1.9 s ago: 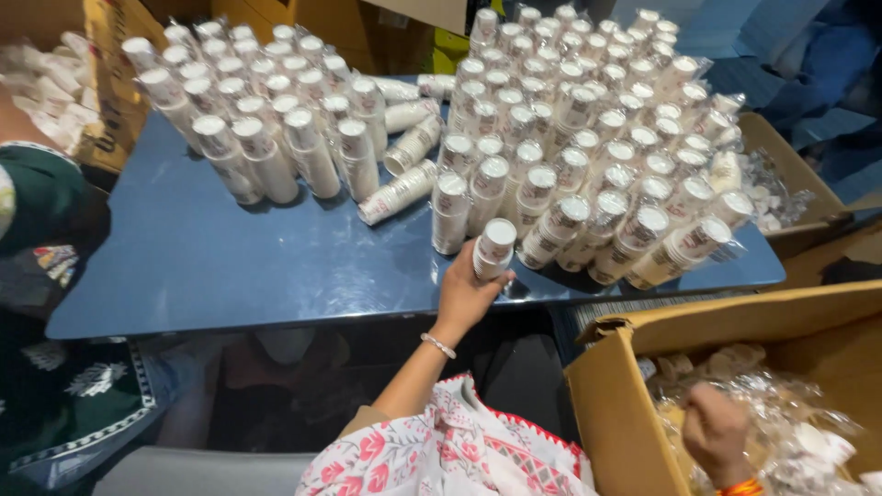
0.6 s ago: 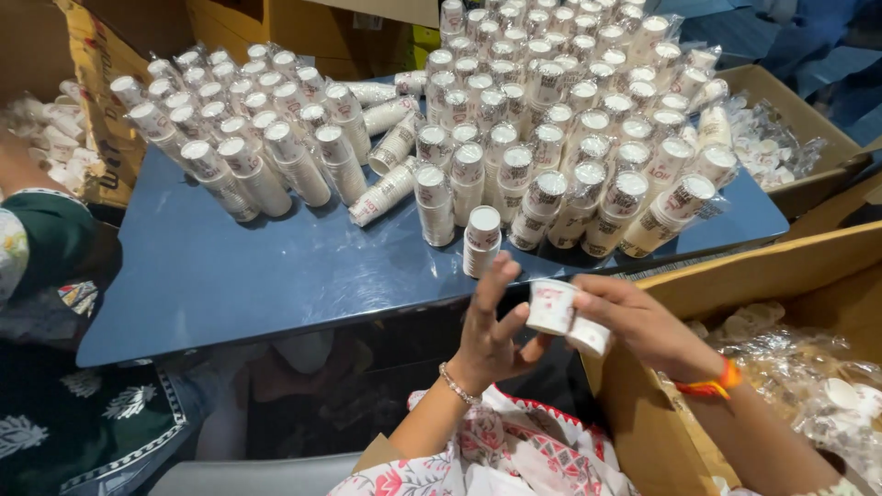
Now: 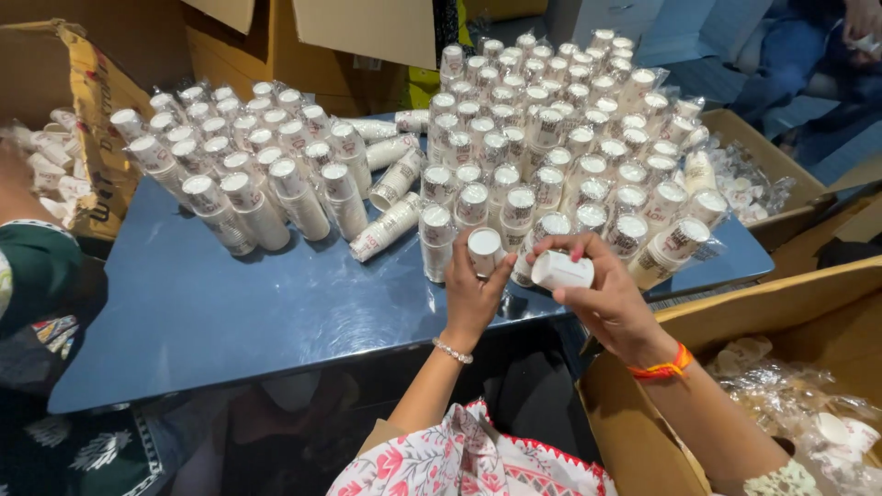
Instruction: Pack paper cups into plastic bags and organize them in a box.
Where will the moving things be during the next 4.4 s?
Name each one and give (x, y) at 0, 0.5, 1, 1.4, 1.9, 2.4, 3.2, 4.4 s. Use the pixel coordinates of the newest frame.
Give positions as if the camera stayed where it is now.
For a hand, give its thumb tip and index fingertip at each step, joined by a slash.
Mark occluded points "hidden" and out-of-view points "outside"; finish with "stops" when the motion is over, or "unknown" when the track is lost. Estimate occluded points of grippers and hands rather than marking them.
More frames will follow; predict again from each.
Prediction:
clear plastic bag: hidden hidden hidden hidden (800, 403) (766, 380) (502, 368) (552, 256)
white printed paper cup: (561, 270) (522, 237) (490, 245) hidden hidden hidden hidden hidden
left hand: (517, 256)/(484, 228) (516, 265)/(491, 241) (502, 281)/(471, 244) (657, 357)/(675, 344) (718, 391)/(740, 370) (720, 373)/(714, 348) (490, 287)/(497, 282) (463, 249)/(464, 273)
right hand: (559, 289)/(568, 254) (515, 240)/(514, 216) (517, 286)/(517, 245) (772, 376)/(785, 358) (744, 384)/(743, 369) (792, 350)/(793, 334) (510, 296)/(504, 285) (506, 272)/(505, 252)

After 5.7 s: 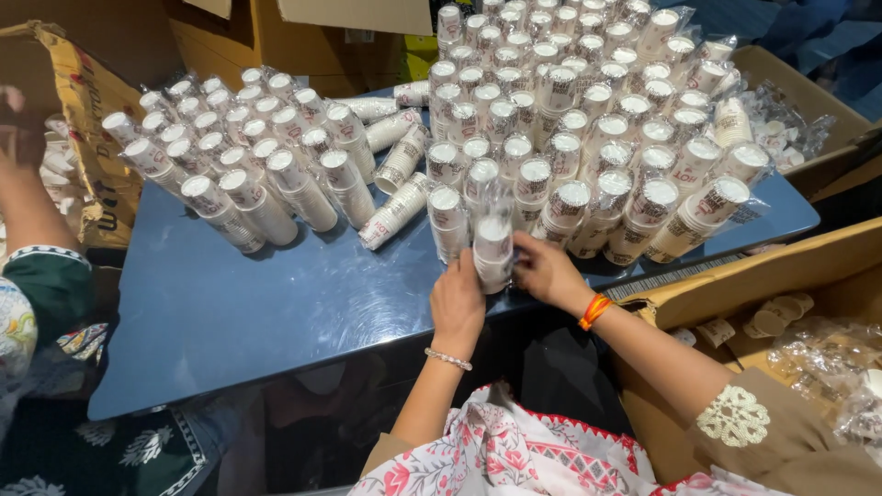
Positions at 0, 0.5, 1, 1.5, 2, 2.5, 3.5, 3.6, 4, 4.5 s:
stack of white paper cups: (492, 255) (484, 308) (518, 347) (514, 327) (509, 354) (490, 341) (482, 240) (479, 221) stops
clear plastic bag: (492, 231) (490, 324) (520, 352) (517, 334) (515, 355) (499, 345) (484, 233) (479, 215) stops
left hand: (472, 279)/(468, 255) (452, 264)/(460, 266) (477, 273)/(483, 285) (466, 285)/(469, 284) (494, 309)/(487, 311) (433, 281)/(455, 288) (486, 288)/(465, 261) (479, 272)/(457, 256) (475, 259)/(442, 246) (848, 264)/(870, 243)
right hand: (512, 264)/(506, 248) (498, 270)/(494, 255) (498, 275)/(494, 266) (510, 258)/(510, 249) (500, 288)/(497, 272) (472, 322)/(468, 287) (502, 278)/(494, 258) (498, 282)/(496, 252) (569, 289)/(560, 260) outside

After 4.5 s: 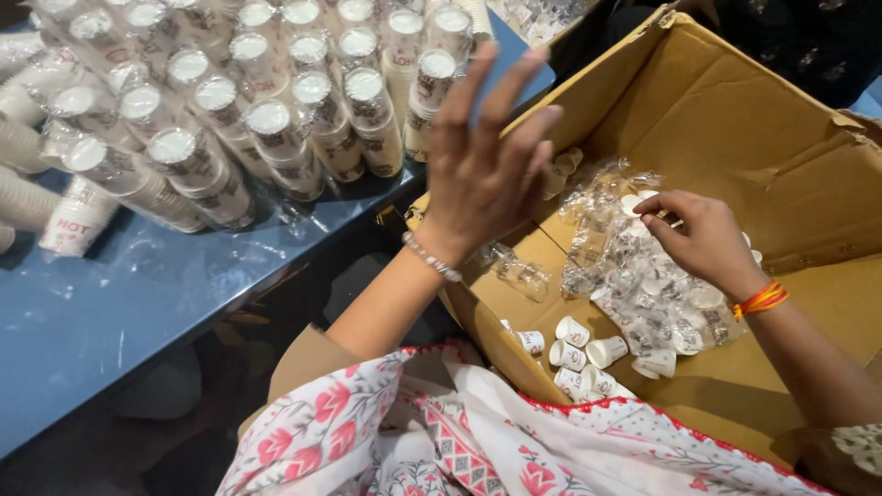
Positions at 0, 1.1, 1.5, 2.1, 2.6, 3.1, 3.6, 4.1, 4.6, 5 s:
stack of white paper cups: hidden hidden (634, 186) (639, 178) (594, 191) (597, 193) (593, 197) (617, 192) (641, 186) (653, 180)
few nested white paper cups: hidden hidden hidden hidden hidden hidden (611, 355) (645, 190) (656, 184) (694, 175)
left hand: (538, 135)/(541, 108) (589, 209)/(600, 206) (628, 230)/(645, 173) (628, 208)/(634, 144) (594, 203)/(605, 167) (596, 211)/(599, 176) (592, 216)/(595, 179) (599, 209)/(618, 167) (623, 215)/(652, 153) (629, 212)/(636, 158)
right hand: (644, 222)/(639, 213) (605, 329)/(599, 325) (636, 209)/(639, 200) (669, 198)/(675, 178) (586, 283)/(583, 269) (596, 380)/(559, 363) (631, 370)/(594, 339) (623, 214)/(634, 183) (634, 200)/(636, 173) (693, 173)/(684, 152)

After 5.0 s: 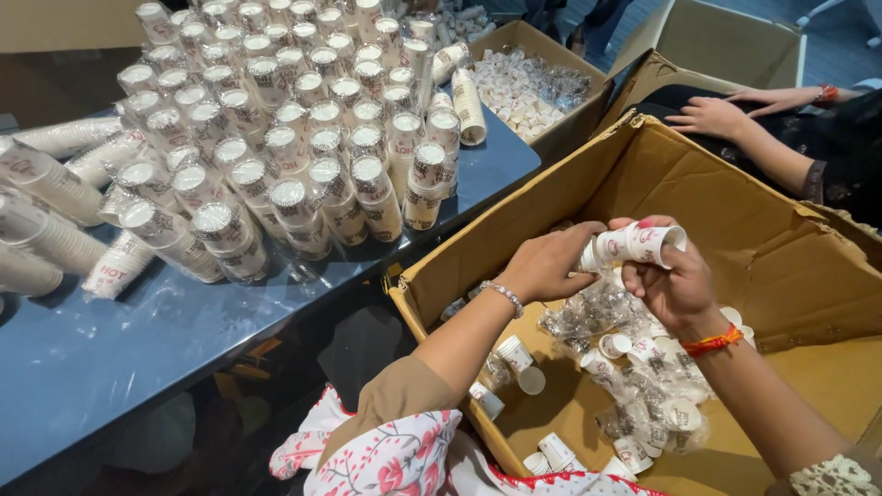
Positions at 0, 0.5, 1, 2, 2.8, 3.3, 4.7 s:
stack of white paper cups: (617, 248) (598, 278) (579, 253) (581, 259) (554, 243) (559, 251) (567, 251)
white printed paper cup: (514, 354) (514, 354) (510, 352) (578, 296) hidden hidden hidden
left hand: (597, 277)/(601, 226) (606, 300)/(612, 249) (594, 270)/(589, 231) (576, 281)/(587, 228) (554, 263)/(556, 226) (554, 272)/(562, 239) (566, 275)/(573, 226)
right hand: (655, 243)/(645, 224) (603, 275)/(591, 284) (532, 374)/(518, 336) (617, 281)/(595, 272) (510, 442)/(509, 423) (516, 398)/(504, 368) (676, 299)/(694, 283)

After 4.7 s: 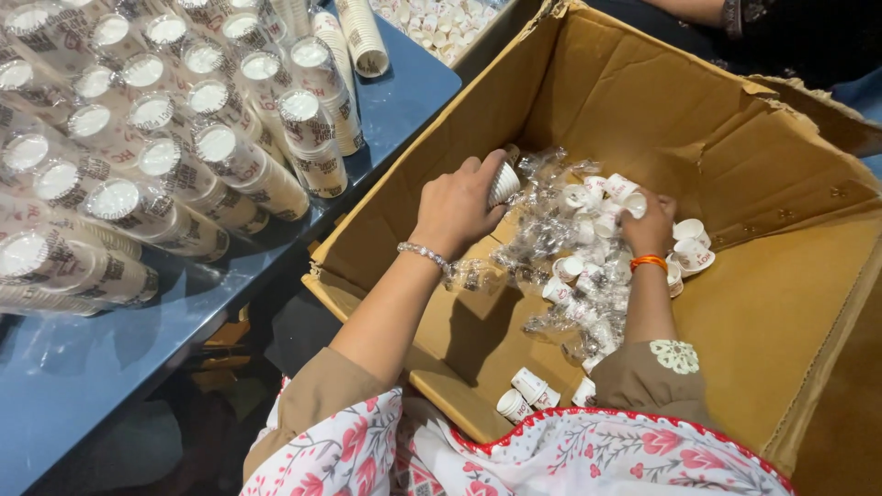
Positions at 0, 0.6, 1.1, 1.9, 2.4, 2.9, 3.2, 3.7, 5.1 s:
stack of white paper cups: (500, 183) (492, 188) (498, 186) (543, 186) (537, 190) (513, 217) (495, 220) (466, 229) (65, 312)
bunch of nested white paper cups: hidden (669, 232) (608, 162) (612, 130) (603, 181) (576, 220) (609, 153) hidden hidden
left hand: (503, 210)/(503, 153) (494, 212)/(496, 161) (503, 210)/(506, 155) (555, 211)/(547, 154) (549, 188)/(558, 162) (550, 195)/(555, 185) (540, 192)/(540, 191) (445, 140)/(464, 156) (322, 255)/(294, 231)
right hand: (624, 210)/(640, 190) (655, 239)/(679, 227) (622, 162)/(615, 150) (622, 129)/(597, 131) (600, 168)/(580, 169) (562, 195)/(550, 203) (614, 146)/(600, 139) (479, 288)/(471, 230) (437, 220)/(449, 213)

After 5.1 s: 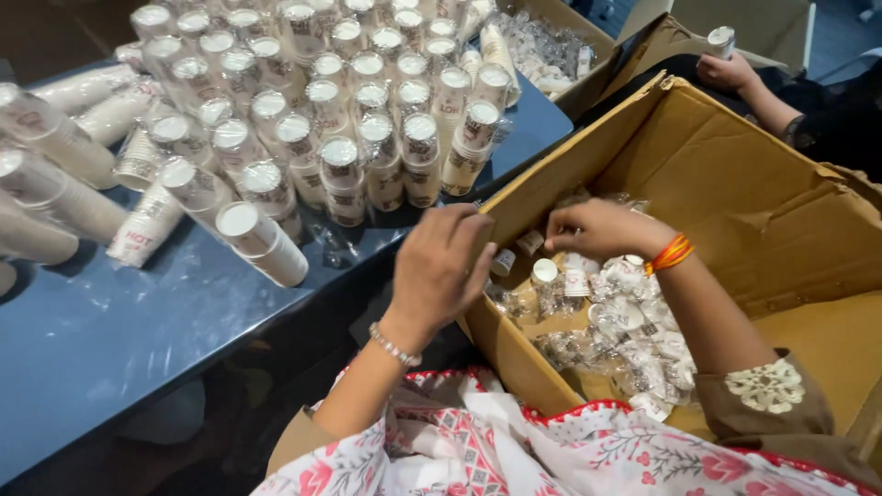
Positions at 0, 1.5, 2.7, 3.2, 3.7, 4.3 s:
stack of white paper cups: (262, 244) (262, 244) (262, 244) (262, 244) (262, 244) (296, 258)
clear plastic bag: (572, 255) (386, 236) (295, 370) (250, 197) (241, 212) (311, 242)
left hand: (483, 242)/(472, 217) (272, 224)/(269, 237) (300, 291)/(299, 261) (255, 247)/(261, 233) (249, 233)/(241, 228) (259, 266)/(255, 270)
right hand: (547, 236)/(554, 233) (433, 191)/(398, 186) (295, 263)/(285, 268) (300, 210)/(292, 206) (300, 229)/(312, 208) (324, 278)/(314, 265)

